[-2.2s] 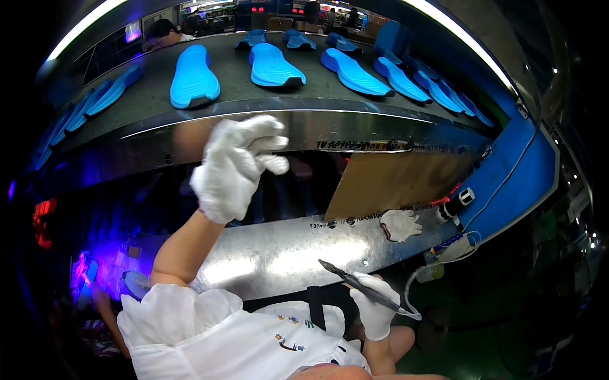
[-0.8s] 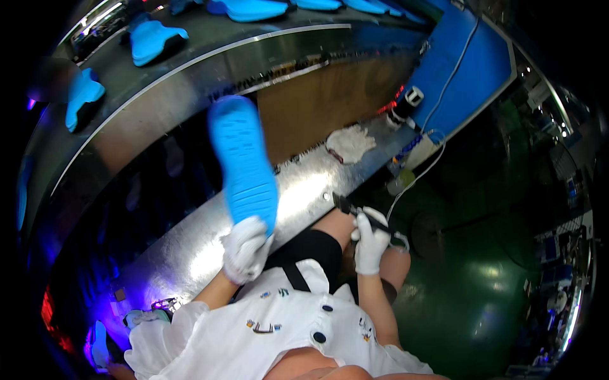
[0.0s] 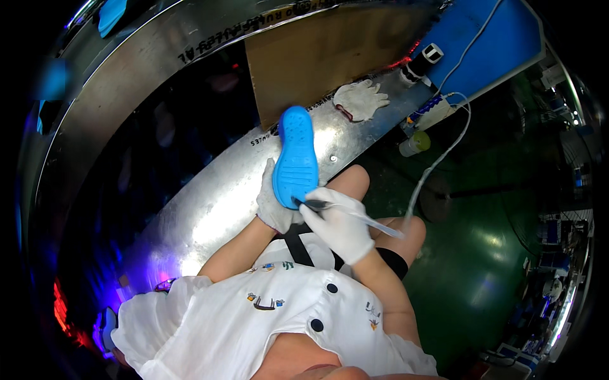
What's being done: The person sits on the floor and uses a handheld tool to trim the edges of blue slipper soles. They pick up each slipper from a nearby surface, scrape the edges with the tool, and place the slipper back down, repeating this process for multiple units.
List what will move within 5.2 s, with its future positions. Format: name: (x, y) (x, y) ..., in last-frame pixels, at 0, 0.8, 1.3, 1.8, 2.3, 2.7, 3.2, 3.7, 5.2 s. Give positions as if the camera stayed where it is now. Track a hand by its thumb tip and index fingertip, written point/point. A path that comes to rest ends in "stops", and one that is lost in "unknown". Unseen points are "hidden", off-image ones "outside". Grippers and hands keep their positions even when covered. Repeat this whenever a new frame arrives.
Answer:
black brush tool with tube: (328, 207) (320, 201) (316, 215) (329, 225) (342, 225) (351, 229) (356, 229) (344, 204) (335, 146)
blue slipper sole: (296, 159) (301, 150) (329, 163) (330, 180) (320, 164) (314, 150) (259, 142) hidden (82, 42)
left hand: (266, 163)/(305, 162) (256, 151)/(321, 160) (278, 137)/(318, 147) (311, 150)/(320, 153) (284, 148)/(298, 133) (269, 130)/(287, 120) (186, 146)/(265, 133) unknown
right hand: (306, 198)/(312, 192) (315, 212)/(315, 203) (304, 228)/(304, 218) (318, 233)/(314, 222) (340, 230)/(333, 219) (346, 230)/(345, 217) (336, 231)/(344, 216) (332, 215)/(338, 194) (330, 144)/(330, 151)

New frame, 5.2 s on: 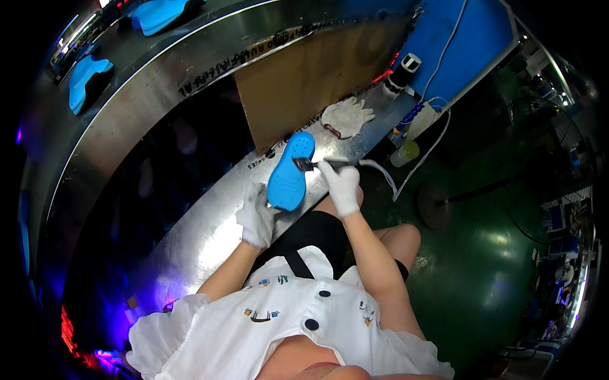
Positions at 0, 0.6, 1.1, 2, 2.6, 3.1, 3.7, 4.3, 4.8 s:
black brush tool with tube: (325, 164) (311, 185) (339, 189) (314, 223) (318, 238) (328, 226) (343, 227) (308, 238) (324, 218)
blue slipper sole: (290, 172) (313, 172) (303, 167) (324, 181) (323, 193) (316, 176) (295, 161) (286, 146) (57, 108)
left hand: (261, 191)/(275, 183) (274, 181)/(314, 181) (259, 179)/(310, 178) (268, 155)/(310, 166) (295, 164)/(303, 171) (284, 146)/(297, 149) (249, 123)/(267, 141) (220, 155)/(291, 154) (84, 175)/(109, 113)
right hand: (320, 162)/(321, 169) (305, 187)/(310, 181) (314, 197)/(316, 190) (303, 237)/(301, 225) (315, 240)/(305, 232) (333, 241)/(319, 231) (344, 225)/(343, 213) (295, 236)/(291, 220) (318, 227)/(321, 212)

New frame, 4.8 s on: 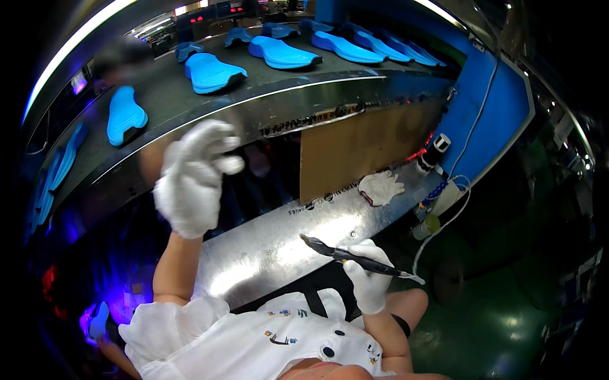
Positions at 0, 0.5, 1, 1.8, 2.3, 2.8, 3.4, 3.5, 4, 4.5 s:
black brush tool with tube: (350, 257) (353, 256) (335, 253) (380, 249) (348, 217) (348, 233) (342, 250) (321, 275) stops
blue slipper sole: (69, 154) (69, 154) (78, 139) (212, 170) (324, 224) (336, 228) (333, 216) (336, 212) (344, 218) (345, 220)
left hand: (189, 153)/(218, 122) (187, 83)/(162, 70) (70, 140)/(66, 129) (233, 260)/(232, 253) (296, 230)/(311, 234) (309, 227)/(341, 236) (302, 211)/(342, 221) (306, 209)/(344, 219) (309, 201)/(347, 211) (305, 199)/(343, 213)
right hand: (344, 264)/(349, 252) (341, 262)/(347, 249) (323, 259)/(328, 245) (376, 249)/(381, 242) (341, 218)/(344, 222) (336, 239)/(340, 233) (331, 255)/(334, 248) (318, 267)/(323, 259) (318, 271)/(323, 262) (322, 274)/(323, 265)

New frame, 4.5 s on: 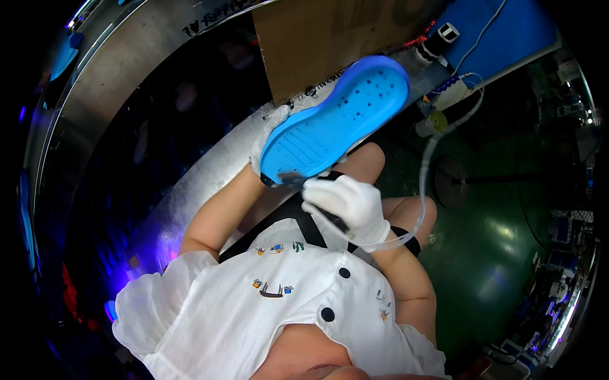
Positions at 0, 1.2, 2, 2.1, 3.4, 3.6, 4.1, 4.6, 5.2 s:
black brush tool with tube: (316, 202) (350, 183) (316, 201) (322, 216) (331, 186) (333, 186) (334, 175) (377, 163) (332, 128)
blue slipper sole: (335, 122) (331, 132) (339, 60) (335, 57) hidden hidden hidden hidden hidden
blue slipper sole: hidden hidden hidden hidden hidden hidden hidden (142, 126) (310, 130)
left hand: (275, 102)/(330, 112) (299, 118)/(318, 106) (258, 66)/(329, 68) (256, 66)/(329, 67) (34, 230)/(30, 237) unknown
right hand: (315, 199)/(314, 190) (351, 201)/(343, 187) (312, 207)/(311, 198) (312, 213)/(311, 204) (320, 193)/(324, 178) (320, 192)/(324, 177) (325, 180)/(325, 168) (371, 164)/(373, 153) (316, 127)/(323, 128)

